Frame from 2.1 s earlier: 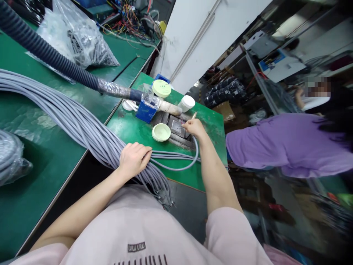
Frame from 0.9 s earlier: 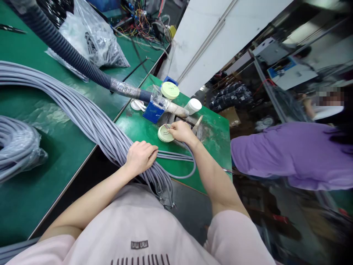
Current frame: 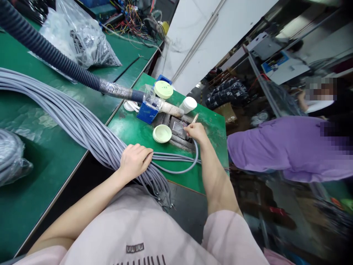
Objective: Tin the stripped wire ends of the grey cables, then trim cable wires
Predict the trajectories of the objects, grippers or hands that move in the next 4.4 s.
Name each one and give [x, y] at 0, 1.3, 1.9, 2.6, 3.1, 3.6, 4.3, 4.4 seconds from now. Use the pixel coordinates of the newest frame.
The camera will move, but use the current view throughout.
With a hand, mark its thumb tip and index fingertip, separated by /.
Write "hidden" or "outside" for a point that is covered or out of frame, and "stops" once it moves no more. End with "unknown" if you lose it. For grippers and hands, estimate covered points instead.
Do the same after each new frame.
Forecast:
grey cable with stripped wire ends: [196, 155] [197, 186] [192, 198] [167, 201] [161, 198] [159, 188] [210, 168] [209, 163]
left hand: [152, 153]/[152, 152] [164, 140]/[162, 140] [177, 155]/[184, 155] [169, 176]/[172, 178] [162, 172]/[166, 175] [156, 161]/[159, 164] [160, 162]/[162, 159] [158, 163]/[161, 160]
right hand: [184, 129]/[186, 134] [170, 144]/[168, 140] [180, 160]/[178, 145] [168, 156]/[171, 158] [163, 155]/[161, 155] [167, 150]/[165, 151] [189, 140]/[184, 134] [189, 135]/[183, 131]

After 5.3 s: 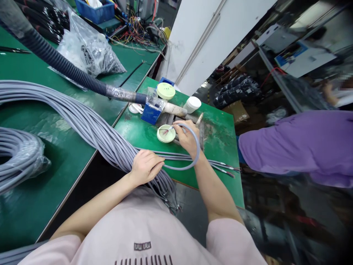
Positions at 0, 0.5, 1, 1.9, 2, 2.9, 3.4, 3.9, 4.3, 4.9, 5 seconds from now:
grey cable with stripped wire ends: [198, 151] [214, 140] [206, 140] [200, 149] [199, 150] [210, 140] [217, 146] [166, 176] [164, 180] stops
left hand: [162, 164]/[165, 161] [162, 163]/[166, 161] [162, 163]/[164, 161] [162, 163]/[164, 161] [162, 163]/[164, 161] [162, 163]/[165, 161] [162, 163]/[165, 160] [166, 161]/[173, 165] [167, 166]/[170, 174] [168, 164]/[172, 170] [168, 163]/[173, 170]
right hand: [176, 125]/[173, 125] [203, 121]/[199, 121] [197, 121]/[194, 121] [180, 123]/[176, 124] [178, 124]/[174, 125] [201, 121]/[197, 121] [203, 125]/[198, 123] [170, 184]/[159, 182] [169, 190]/[157, 188] [171, 189]/[160, 185] [171, 188]/[160, 185]

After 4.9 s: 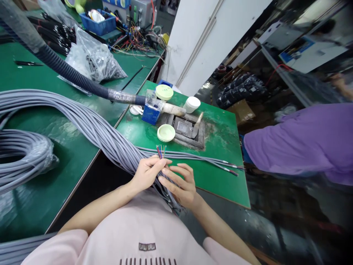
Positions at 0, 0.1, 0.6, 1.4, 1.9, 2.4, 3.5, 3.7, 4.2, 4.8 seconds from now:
grey cable with stripped wire ends: [164, 175] [164, 175] [209, 213] [194, 209] stops
grey cable with stripped wire ends: [215, 164] [215, 164] [215, 164] [237, 173] [211, 183] [190, 182] [193, 180] [194, 179] stops
left hand: [166, 160]/[171, 166] [166, 159]/[172, 166] [176, 160]/[178, 156] [179, 162]/[175, 160] [181, 170]/[181, 164] [181, 165]/[177, 165] [177, 156]/[174, 158] [178, 158]/[176, 157] [175, 158]/[174, 160] [176, 158]/[173, 159]
right hand: [169, 184]/[159, 180] [169, 183]/[159, 180] [218, 195]/[213, 193] [204, 162]/[195, 160] [197, 174]/[188, 180] [181, 173]/[176, 172] [182, 171]/[177, 172] [182, 171]/[176, 173] [180, 171]/[173, 172] [180, 170]/[173, 172]

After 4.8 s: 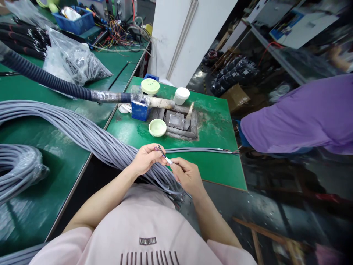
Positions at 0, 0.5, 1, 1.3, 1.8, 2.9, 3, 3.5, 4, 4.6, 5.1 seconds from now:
grey cable with stripped wire ends: [176, 169] [177, 168] [178, 166] [176, 164] [177, 160] [188, 154] [191, 153] [195, 146] [194, 145] [190, 151] [192, 150]
left hand: [165, 152]/[163, 154] [165, 152]/[162, 153] [165, 151]/[162, 152] [166, 151]/[161, 152] [164, 149]/[160, 144] [145, 143]/[146, 135] stops
right hand: [171, 164]/[165, 167] [171, 163]/[166, 164] [174, 163]/[169, 151] [174, 162]/[163, 154] [170, 154]/[164, 147] [162, 127]/[158, 128] [167, 124]/[163, 123] [182, 121]/[180, 119] [181, 121]/[179, 120] [162, 128]/[158, 128] [167, 124]/[163, 123]

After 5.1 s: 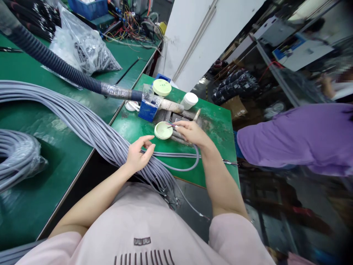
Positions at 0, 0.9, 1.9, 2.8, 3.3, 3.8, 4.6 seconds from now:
grey cable with stripped wire ends: [197, 157] [197, 150] [171, 173] [172, 178] [171, 191] [169, 189] [168, 175]
left hand: [153, 145]/[154, 137] [153, 144]/[155, 137] [171, 160]/[174, 161] [173, 170]/[173, 172] [171, 177]/[175, 176] [168, 177]/[171, 177] [162, 153]/[162, 156]
right hand: [175, 128]/[170, 126] [186, 126]/[182, 124] [167, 161]/[167, 148] [170, 157]/[166, 155] [162, 149]/[162, 157] [163, 153]/[164, 159] [165, 170]/[157, 168]

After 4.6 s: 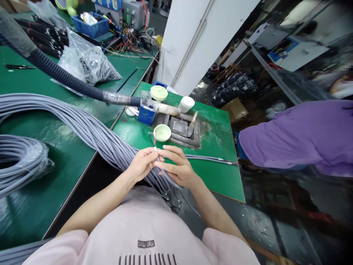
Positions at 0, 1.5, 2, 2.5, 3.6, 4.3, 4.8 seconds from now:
grey cable with stripped wire ends: [166, 174] [205, 141] [201, 135] [209, 144] [194, 193] stops
left hand: [160, 152]/[161, 156] [160, 158]/[161, 156] [160, 158]/[161, 156] [160, 158]/[162, 156] [185, 162]/[180, 165] [177, 156]/[175, 159] [179, 156]/[175, 159]
right hand: [163, 169]/[155, 166] [190, 121]/[187, 120] [193, 120]/[190, 119] [196, 126]/[192, 123] [183, 168]/[182, 176] [184, 167]/[183, 176] [185, 166]/[182, 173]

